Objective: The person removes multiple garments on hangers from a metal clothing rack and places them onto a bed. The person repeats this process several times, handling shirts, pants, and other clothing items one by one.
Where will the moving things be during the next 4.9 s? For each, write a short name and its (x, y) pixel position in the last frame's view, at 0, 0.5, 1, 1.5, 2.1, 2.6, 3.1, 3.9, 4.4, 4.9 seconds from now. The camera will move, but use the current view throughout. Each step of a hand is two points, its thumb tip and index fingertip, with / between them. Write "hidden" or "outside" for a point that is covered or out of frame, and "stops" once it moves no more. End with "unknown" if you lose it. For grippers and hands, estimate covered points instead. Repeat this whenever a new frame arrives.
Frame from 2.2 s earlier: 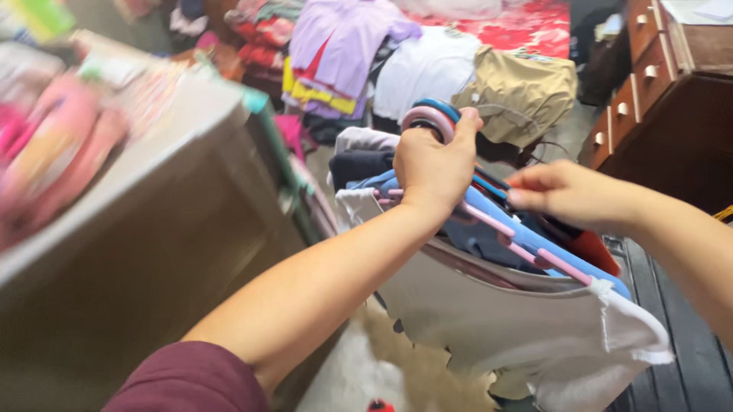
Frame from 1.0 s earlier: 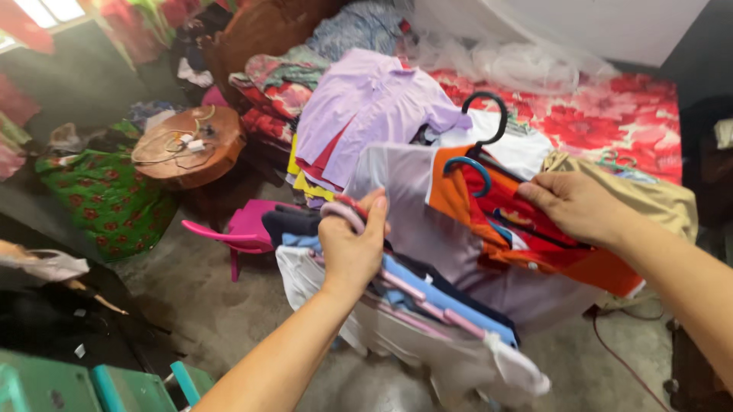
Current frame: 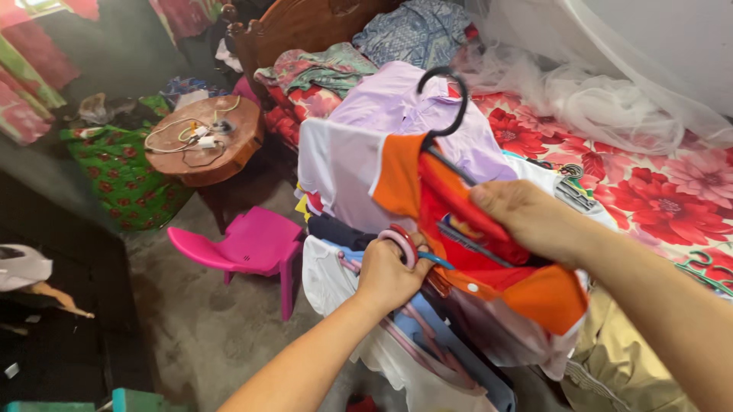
white polo shirts with orange collars: (441, 229) (477, 226) (474, 236) (433, 217) (531, 227) (538, 181) (565, 195) (541, 174) (511, 229) (497, 216)
black polo shirt on red hanger: (338, 229) (448, 300) (424, 265) (427, 264) (399, 292) (406, 265) (408, 231) (413, 248) (434, 252) (455, 255)
navy shirt with white neck insert: (326, 232) (327, 183) (288, 177) (265, 184) (281, 187) (289, 190) (287, 187) (398, 251) (423, 259) (450, 268)
light blue button-up shirt: (429, 326) (426, 299) (401, 268) (387, 264) (362, 279) (379, 263) (390, 241) (392, 259) (448, 254) (446, 259)
white top on pink hanger: (384, 343) (385, 323) (379, 315) (372, 311) (328, 302) (354, 301) (369, 276) (334, 228) (382, 244) (437, 262)
left hand: (432, 258)/(424, 244) (428, 211)/(421, 197) (395, 169)/(382, 155) (385, 174)/(373, 161) (370, 193)/(364, 178) (385, 189)/(351, 165) (378, 172)/(361, 196) (396, 182)/(394, 155) (444, 162)/(437, 153) (422, 165)/(416, 159)
right hand: (473, 192)/(463, 221) (495, 185)/(499, 212) (491, 212)/(506, 209) (436, 268)/(442, 243) (557, 151)/(584, 175) (631, 129)/(631, 141) (709, 123)/(707, 128) (564, 141)/(565, 128) (454, 245)/(447, 206) (446, 260)/(449, 212)

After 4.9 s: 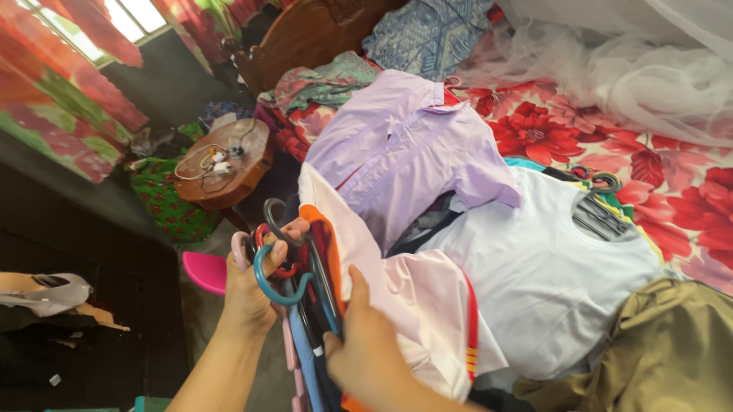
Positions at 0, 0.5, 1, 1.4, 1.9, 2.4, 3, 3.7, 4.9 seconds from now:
white polo shirts with orange collars: (395, 292) (409, 299) (393, 308) (404, 292) (354, 307) (456, 238) (480, 203) (540, 220) (444, 160)
black polo shirt on red hanger: (318, 349) (374, 369) (395, 375) (414, 370) (370, 324) (365, 326) (358, 317) (438, 260) (507, 210)
navy shirt with white neck insert: (316, 362) (342, 378) (345, 382) (347, 365) (307, 323) (278, 328) (278, 318) (436, 218) (386, 238)
light blue button-up shirt: (304, 355) (325, 373) (323, 377) (336, 371) (314, 351) (276, 344) (271, 332) (438, 229) (383, 250)
white top on pink hanger: (289, 360) (302, 375) (308, 384) (310, 373) (293, 354) (241, 350) (242, 338) (416, 234) (365, 251)
left hand: (285, 244)/(289, 233) (287, 255)/(296, 244) (299, 269)/(307, 260) (332, 264)/(338, 255) (311, 262)/(317, 250) (258, 256)/(273, 243) (250, 248)/(262, 226) (390, 161)/(393, 155) (334, 176)/(347, 176)
right hand: (333, 342)/(350, 281) (426, 278)/(414, 263) (439, 283)/(442, 269) (447, 284)/(433, 266) (355, 333)/(368, 319) (519, 168)/(527, 143) (556, 110)/(556, 95) (535, 170)/(516, 162) (591, 143)/(575, 137)

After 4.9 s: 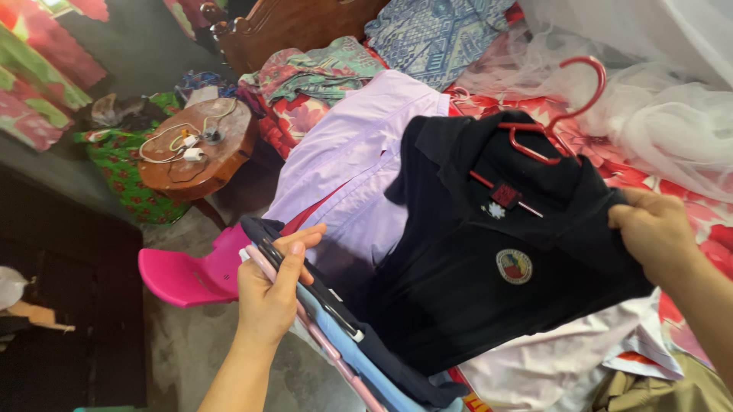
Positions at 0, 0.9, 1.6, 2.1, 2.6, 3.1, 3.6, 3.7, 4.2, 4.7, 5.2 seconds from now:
black polo shirt on red hanger: (498, 252) (339, 182) (396, 143) (396, 143) (396, 143) (396, 143) (396, 143) (396, 143) hidden hidden hidden
navy shirt with white neck insert: (355, 332) (184, 226) (246, 135) (349, 137) (366, 163) (340, 160) (358, 106) (362, 111) (389, 64) stops
light blue button-up shirt: (349, 349) (224, 267) (261, 162) (342, 159) (335, 181) (260, 197) (219, 190) (231, 181) (321, 158) (374, 172) (350, 156)
white top on pink hanger: (326, 349) (204, 276) (245, 187) (316, 187) (302, 189) (263, 254) (204, 241) (224, 235) (310, 183) (317, 191) (254, 201)
left hand: (298, 243)/(315, 240) (153, 185)/(197, 178) (222, 77)/(237, 74) (327, 72)/(333, 76) (312, 114)/(323, 112) (179, 144)/(203, 154) (96, 104)/(135, 125) (114, 92)/(151, 112) (273, 55)/(293, 74) (223, 55)/(260, 88) (128, 63)/(180, 95)
right hand: (611, 218)/(593, 206) (375, 95)/(355, 87) (359, 137)/(361, 134) (368, 171)/(360, 154) (414, 187)/(406, 176) (412, 170)/(402, 157) (411, 143)/(398, 134) (421, 131)/(407, 124) (328, 187)/(317, 179) (418, 131)/(424, 131) (385, 94)/(393, 98)

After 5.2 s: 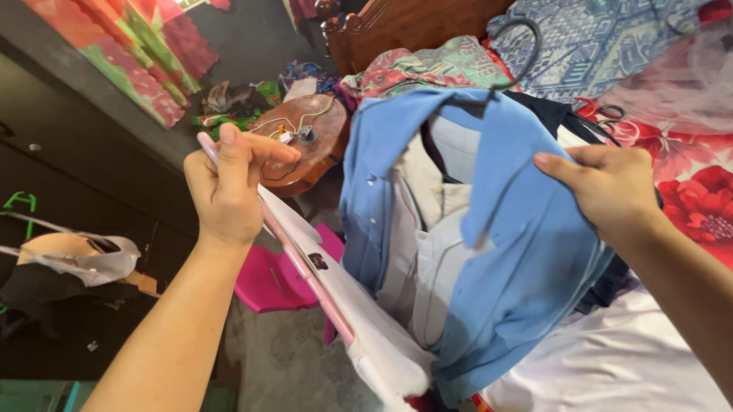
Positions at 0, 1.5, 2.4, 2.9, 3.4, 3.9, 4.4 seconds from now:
light blue button-up shirt: (470, 229) (573, 208) (464, 195) stops
white top on pink hanger: (349, 309) (361, 103) (571, 146) outside hidden hidden outside
left hand: (228, 126)/(283, 155) (430, 21)/(420, 68) (580, 76)/outside (716, 163)/(709, 154) outside outside outside
right hand: (543, 159)/(550, 161) (652, 80)/(662, 67) outside unknown

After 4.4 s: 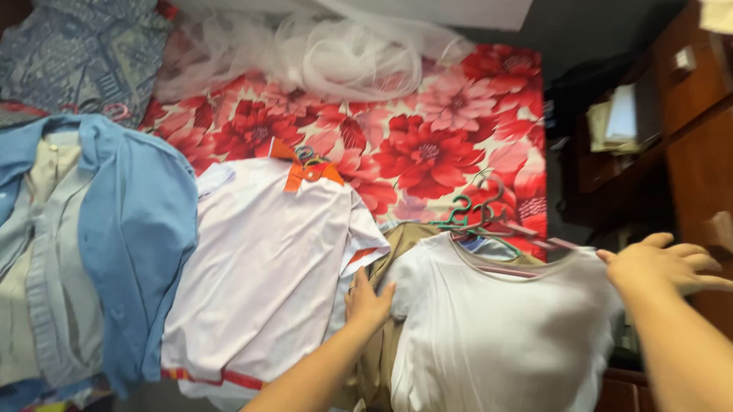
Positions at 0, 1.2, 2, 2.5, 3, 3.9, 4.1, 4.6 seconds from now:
white top on pink hanger: (504, 326) outside hidden hidden hidden hidden hidden hidden
left hand: (393, 286)/(359, 266) outside unknown
right hand: (603, 250)/(667, 239) outside unknown

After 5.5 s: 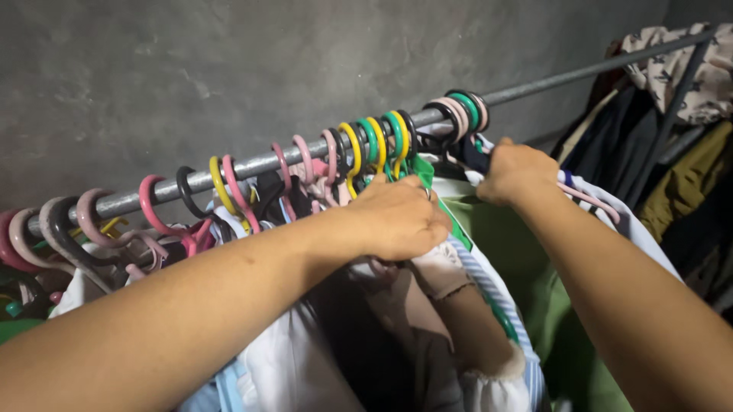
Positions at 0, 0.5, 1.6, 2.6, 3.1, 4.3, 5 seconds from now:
bunch of hanger clothes with green top: (521, 263) (537, 260) outside hidden hidden hidden hidden
lavender shirt with navy trim: (624, 229) (580, 201) outside hidden hidden hidden hidden
left hand: (438, 230)/(435, 232) (448, 231)/(448, 234) (680, 251)/(585, 216) unknown
right hand: (485, 186)/(506, 159) (485, 186)/(499, 176) (615, 325)/(670, 307) unknown

